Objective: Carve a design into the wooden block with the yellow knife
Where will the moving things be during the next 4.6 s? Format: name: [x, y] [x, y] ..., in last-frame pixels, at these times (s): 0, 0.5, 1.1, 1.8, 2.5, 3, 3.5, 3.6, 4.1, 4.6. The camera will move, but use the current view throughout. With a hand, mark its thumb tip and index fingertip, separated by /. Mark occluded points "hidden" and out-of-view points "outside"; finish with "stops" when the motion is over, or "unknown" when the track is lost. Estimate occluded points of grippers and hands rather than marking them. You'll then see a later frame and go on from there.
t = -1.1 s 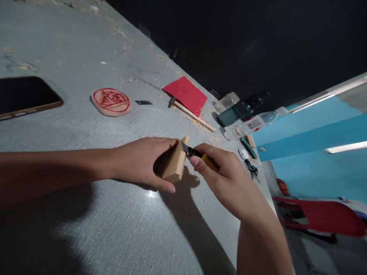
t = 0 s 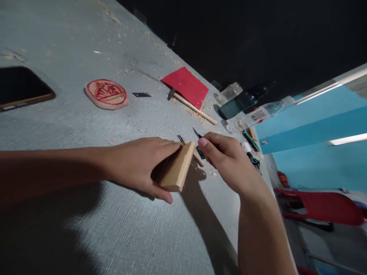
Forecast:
light wooden block: [178, 168] [176, 166] [177, 167] [173, 176] [171, 190] [169, 187] [167, 196] [167, 196] [168, 196] [167, 200]
yellow and black utility knife: [208, 144] [199, 168] [203, 151] [201, 166] [192, 210] [192, 206] [222, 200] [208, 200] [188, 216] [211, 186]
left hand: [173, 204]/[181, 159] [173, 201]/[179, 160] [173, 200]/[178, 159] [168, 217]/[180, 167] [155, 234]/[190, 173] [154, 220]/[184, 177] [151, 231]/[187, 181] [151, 230]/[186, 182] [151, 234]/[188, 180] [150, 240]/[187, 182]
right hand: [192, 137]/[205, 156] [182, 169]/[185, 181] [187, 147]/[203, 166] [190, 157]/[188, 174] [184, 211]/[180, 208] [185, 208]/[180, 212] [215, 197]/[210, 201] [198, 201]/[196, 203] [184, 224]/[177, 220] [206, 178]/[208, 195]

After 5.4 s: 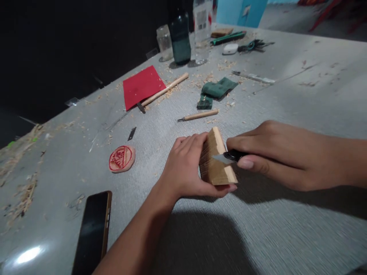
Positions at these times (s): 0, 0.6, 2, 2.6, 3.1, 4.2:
light wooden block: [218, 160] [222, 160] [221, 158] [219, 155] [223, 157] [179, 169]
yellow and black utility knife: [239, 157] [238, 101] [233, 135] [233, 137] [230, 132] [214, 146]
left hand: [242, 192]/[215, 137] [245, 194]/[219, 140] [245, 190]/[216, 137] [247, 186]/[216, 135] [245, 189]/[218, 136] [80, 240]/[52, 239]
right hand: [232, 163]/[237, 166] [227, 108]/[249, 116] [228, 140]/[235, 143] [229, 144]/[238, 143] [227, 138]/[238, 140] [213, 154]/[215, 154]

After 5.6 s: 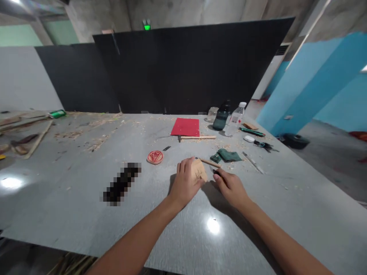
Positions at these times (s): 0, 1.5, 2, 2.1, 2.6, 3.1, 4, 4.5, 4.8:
light wooden block: [198, 171] [201, 180] [204, 181] [205, 182] [199, 177] [200, 178] [204, 181] stops
yellow and black utility knife: [217, 173] [205, 183] [221, 167] [234, 165] [210, 175] [205, 182] [217, 169] [207, 181] [205, 184]
left hand: [200, 173]/[194, 161] [208, 182]/[205, 172] [209, 182]/[205, 171] [210, 184]/[206, 173] [206, 180]/[202, 170] [206, 181]/[203, 171] [210, 184]/[206, 172] [213, 185]/[210, 176] [211, 184]/[208, 173]
right hand: [208, 180]/[210, 176] [199, 191]/[200, 184] [214, 172]/[216, 167] [221, 168]/[224, 163] [203, 183]/[205, 176] [199, 190]/[200, 184] [208, 175]/[210, 169] [199, 188]/[202, 185] [197, 192]/[200, 189]

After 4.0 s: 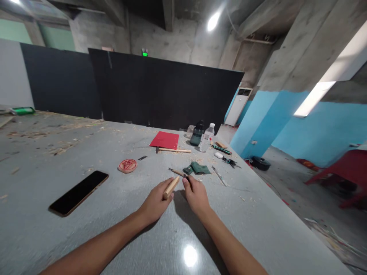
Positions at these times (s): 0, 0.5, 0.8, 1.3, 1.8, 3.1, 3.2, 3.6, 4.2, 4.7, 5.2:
yellow and black utility knife: [186, 178] [175, 188] [172, 192] [176, 181] [187, 178] [171, 184] [182, 176] [183, 179] [174, 187] [179, 181] [197, 173]
right hand: [177, 184]/[181, 179] [166, 195]/[169, 193] [163, 199]/[166, 197] [172, 187]/[175, 182] [180, 183]/[183, 178] [168, 190]/[172, 184] [175, 184]/[179, 179] [176, 185]/[180, 180] [166, 195]/[169, 190] [171, 190]/[174, 184] [187, 178]/[191, 174]

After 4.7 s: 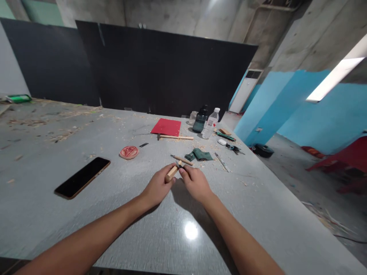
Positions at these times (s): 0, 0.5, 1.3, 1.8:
yellow and black utility knife: [182, 167] [200, 160] [174, 176] [173, 172]
right hand: [174, 175]/[177, 170] [190, 164]/[194, 160] [165, 184]/[169, 183] [167, 181]/[170, 177]

